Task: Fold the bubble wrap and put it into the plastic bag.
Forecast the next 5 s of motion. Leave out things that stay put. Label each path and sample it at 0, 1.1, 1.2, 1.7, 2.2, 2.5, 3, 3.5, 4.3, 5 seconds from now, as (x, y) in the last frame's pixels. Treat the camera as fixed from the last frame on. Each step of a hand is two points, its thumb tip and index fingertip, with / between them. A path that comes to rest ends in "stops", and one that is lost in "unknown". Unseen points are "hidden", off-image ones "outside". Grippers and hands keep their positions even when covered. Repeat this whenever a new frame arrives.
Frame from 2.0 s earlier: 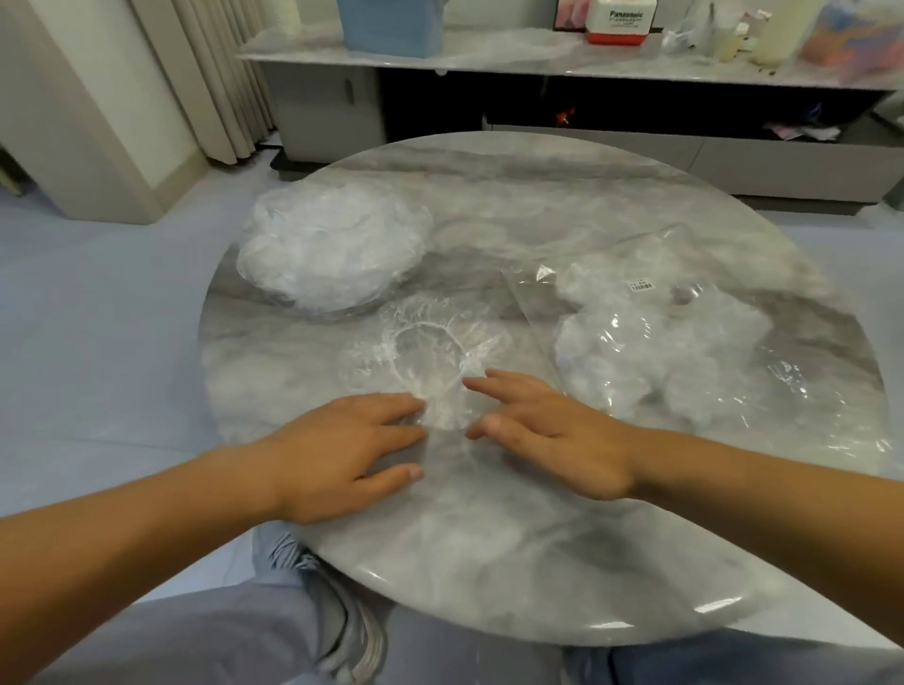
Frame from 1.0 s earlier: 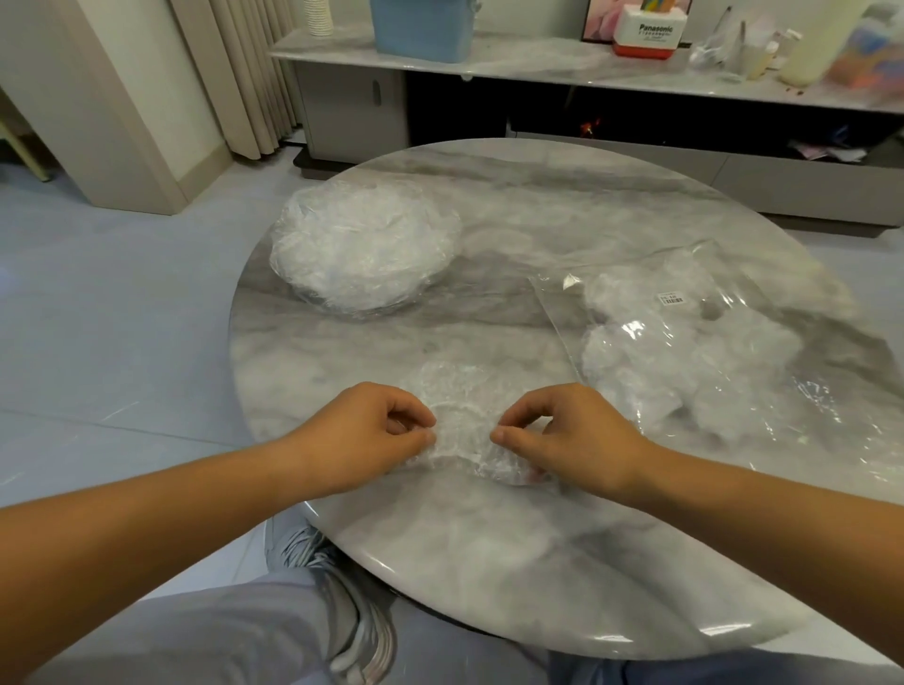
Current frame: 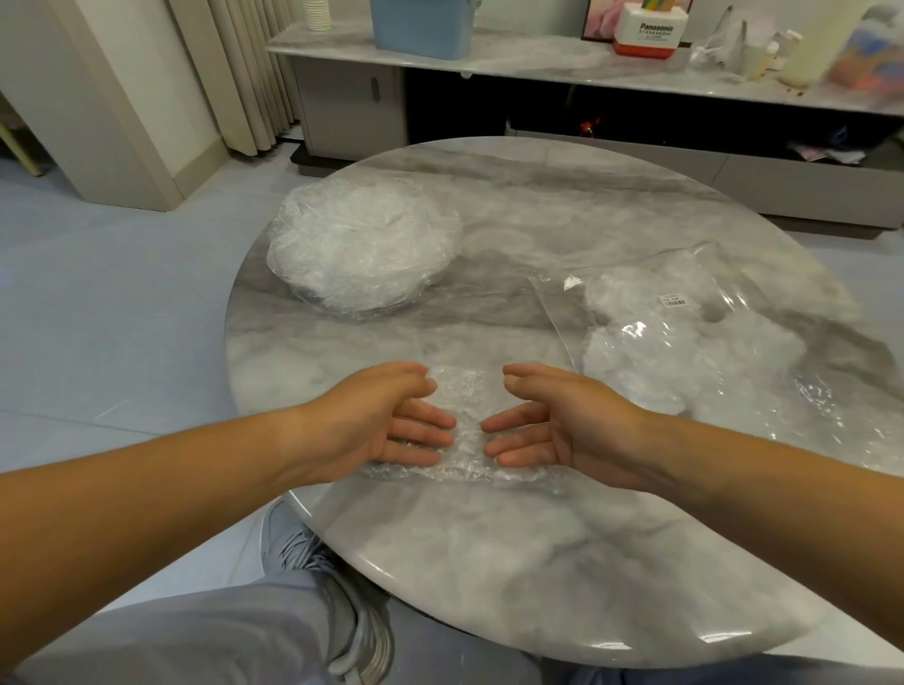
clear plastic wrap cover: (466, 431) (458, 473) (451, 472) (446, 482) (439, 476) (473, 505) (523, 521) (538, 490) (492, 506) (544, 469)
left hand: (435, 389)/(431, 378) (443, 419)/(427, 456) (444, 420)/(413, 444) (431, 437)/(401, 412) (446, 429)/(427, 432) (476, 422)/(464, 460) (494, 430)/(482, 491) (506, 415)/(518, 465) (503, 465)/(485, 460) (523, 460)/(524, 450)
right hand: (500, 384)/(499, 373) (497, 518)/(476, 486) (499, 545)/(484, 515) (485, 547)/(456, 462) (475, 558)/(451, 495) (499, 543)/(473, 497) (539, 478)/(567, 500) (556, 463)/(568, 477) (513, 569)/(482, 512) (577, 490)/(562, 479)

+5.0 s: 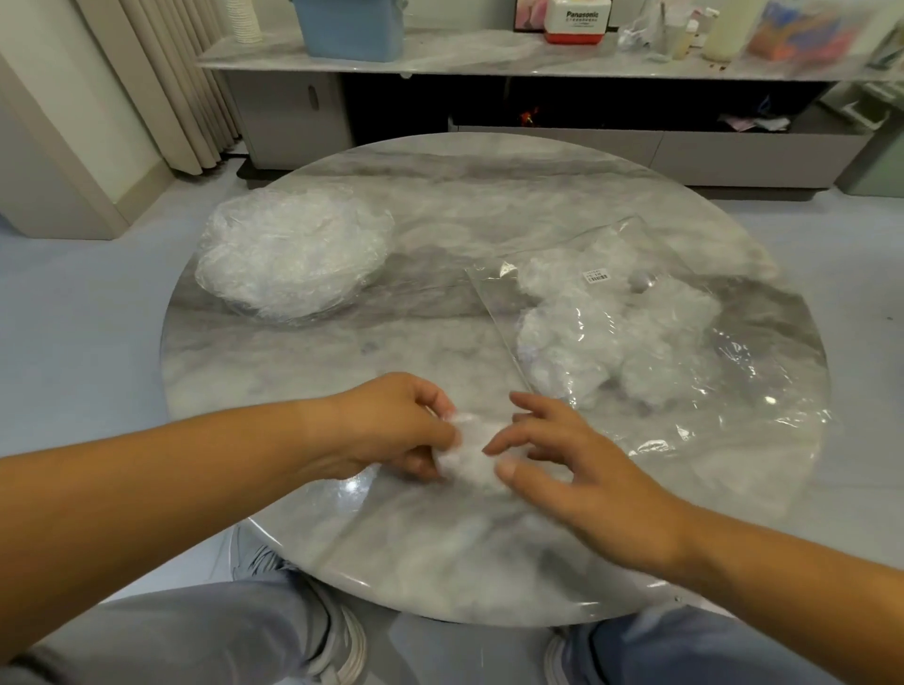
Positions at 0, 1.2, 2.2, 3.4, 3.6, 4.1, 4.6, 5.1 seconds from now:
clear plastic wrap cover: (470, 449) (642, 413) (649, 381) hidden hidden hidden hidden hidden
clear plastic wrap cover: hidden hidden hidden hidden hidden (340, 332) (361, 396) (467, 459)
loose bunch of clear plastic covers: hidden hidden hidden (287, 240) (281, 239) (287, 328) (307, 383) (304, 384)
left hand: (455, 444)/(455, 434) (631, 487)/(626, 395) (629, 497)/(643, 418) (325, 308)/(318, 298) (332, 305)/(302, 320) (408, 429)/(395, 384) (400, 466)/(389, 432) (455, 578)/(507, 496)
right hand: (492, 465)/(481, 456) (703, 348)/(642, 420) (722, 366)/(697, 389) (365, 310)/(370, 327) (380, 313)/(384, 337) (434, 321)/(430, 338) (450, 434)/(447, 427) (530, 386)/(515, 368)

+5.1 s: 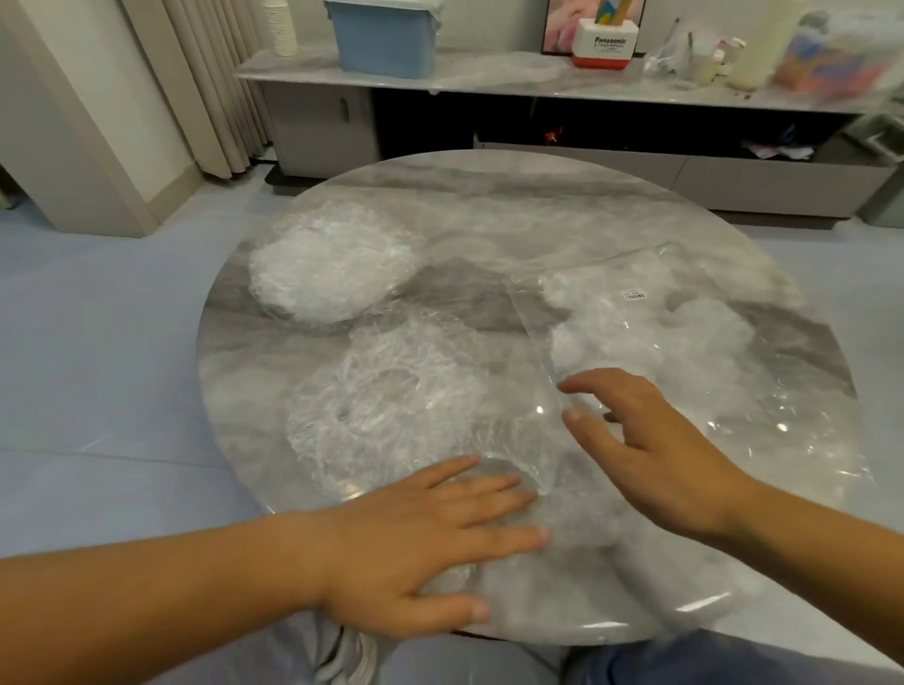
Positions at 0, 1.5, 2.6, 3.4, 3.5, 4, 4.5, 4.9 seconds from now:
clear plastic wrap cover: (501, 473) (484, 467) (502, 483) (479, 500) (475, 500) (462, 512) (441, 529) (474, 497)
left hand: (488, 591)/(540, 513) (435, 477)/(428, 489) (467, 425)/(472, 452) (439, 492)/(418, 489) (440, 501)/(419, 499) (448, 505)/(403, 454) (438, 504)/(405, 490) (468, 443)/(466, 467)
right hand: (568, 404)/(550, 386) (528, 476)/(544, 500) (531, 420)/(527, 411) (515, 452)/(553, 511) (523, 431)/(532, 499) (495, 577)/(480, 543) (496, 597)/(478, 541) (487, 590)/(463, 529)

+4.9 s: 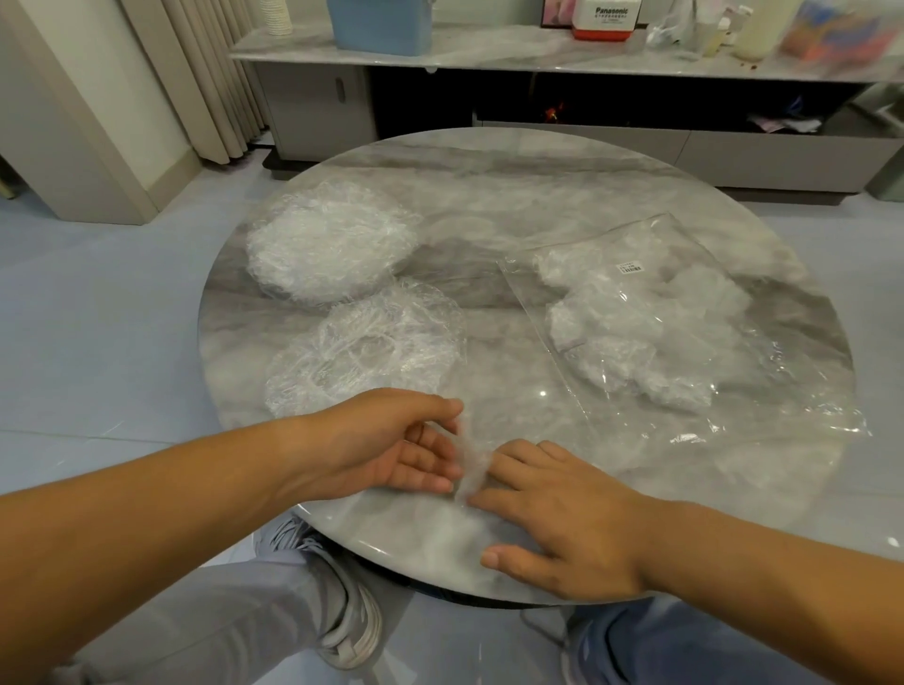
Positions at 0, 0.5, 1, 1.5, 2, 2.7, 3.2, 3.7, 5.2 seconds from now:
clear plastic wrap cover: (469, 463) (521, 478) (536, 470) (512, 479) (491, 493) (494, 449) (603, 378) (706, 453) (706, 368)
left hand: (462, 411)/(462, 435) (481, 430)/(500, 454) (492, 420)/(507, 466) (485, 488)/(522, 482) (449, 439)/(468, 449) (453, 421)/(483, 436) (542, 383)/(576, 360) (678, 487)/(664, 453) (661, 482)/(677, 408)
right hand: (481, 549)/(459, 495) (528, 438)/(544, 413) (537, 442)/(565, 435) (527, 390)/(509, 431) (497, 460)/(491, 476) (529, 475)/(500, 449) (647, 322)/(610, 369) (743, 364)/(698, 447) (820, 352)/(775, 377)

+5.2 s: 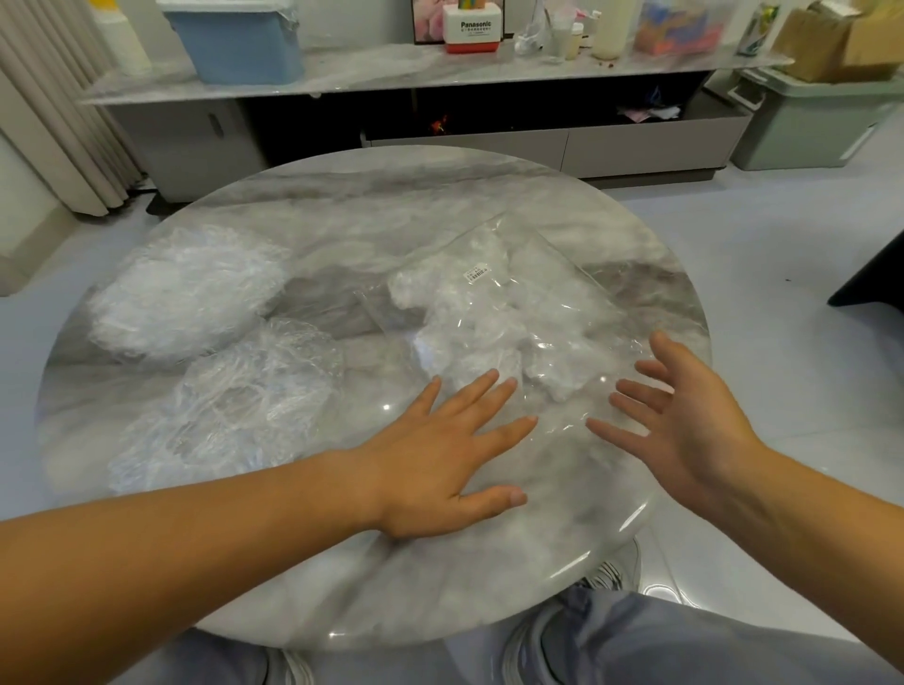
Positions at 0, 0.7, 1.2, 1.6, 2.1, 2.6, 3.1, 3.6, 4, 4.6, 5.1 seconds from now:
clear plastic wrap cover: hidden (226, 426) (237, 374) (357, 507) (363, 521) (357, 499) (364, 490) (358, 483) (358, 490) (362, 531) (354, 564)
left hand: (519, 490)/(535, 410) (221, 491)/(269, 473) (228, 480)/(257, 397) (349, 618)/(390, 527) (334, 597)/(340, 578) (327, 528)/(327, 535) (337, 521)/(323, 525) (334, 498)/(317, 423) (332, 469)/(332, 443) (316, 457)/(325, 503) (325, 515)/(306, 555)
right hand: (646, 335)/(624, 361) (324, 450)/(327, 471) (338, 356)/(324, 381) (378, 433)/(374, 425) (388, 615)/(379, 550) (374, 549)/(388, 553) (392, 478)/(400, 495) (384, 487)/(384, 428) (374, 447)/(395, 402) (376, 439)/(397, 505) (360, 450)/(373, 504)

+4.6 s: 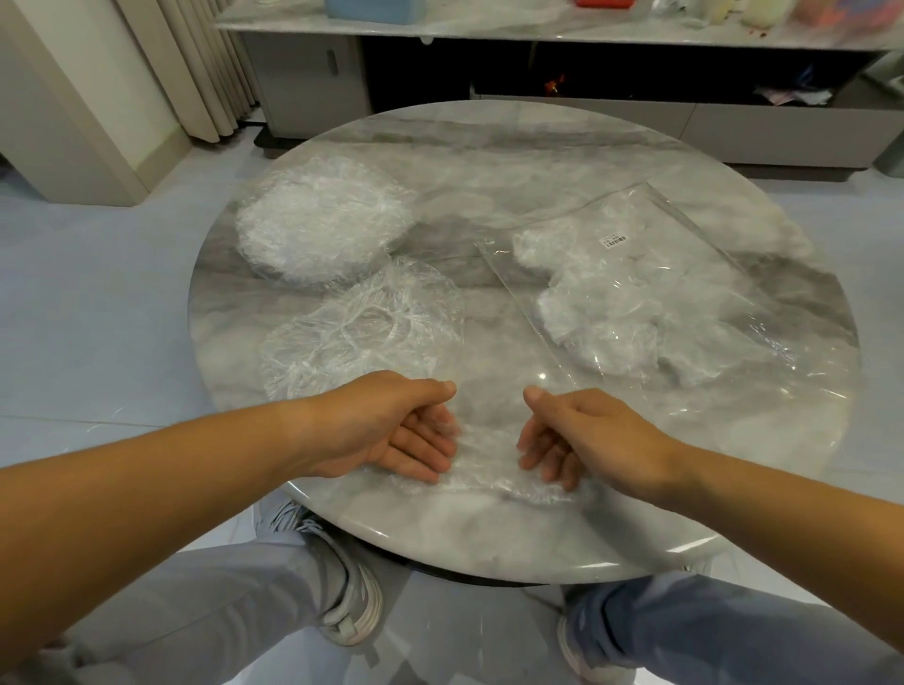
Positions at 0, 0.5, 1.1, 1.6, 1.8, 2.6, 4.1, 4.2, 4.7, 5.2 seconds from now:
clear plastic wrap cover: (492, 469) (486, 497) (438, 464) (450, 449) (451, 451) (486, 441) (505, 449) (498, 450) (478, 440) (477, 441)
left hand: (453, 392)/(452, 438) (454, 448)/(430, 481) (428, 407)/(384, 419) (430, 422)/(401, 426) (452, 418)/(433, 426) (491, 385)/(499, 436) (504, 409)/(510, 429) (500, 400)/(513, 423) (481, 448)/(460, 415) (474, 435)/(447, 426)
right hand: (523, 385)/(524, 453) (517, 390)/(511, 446) (501, 518)/(515, 529) (500, 491)/(473, 469) (495, 514)/(483, 502) (517, 533)/(490, 478) (515, 469)/(488, 422) (510, 506)/(484, 422) (503, 552)/(477, 475) (508, 524)/(491, 489)

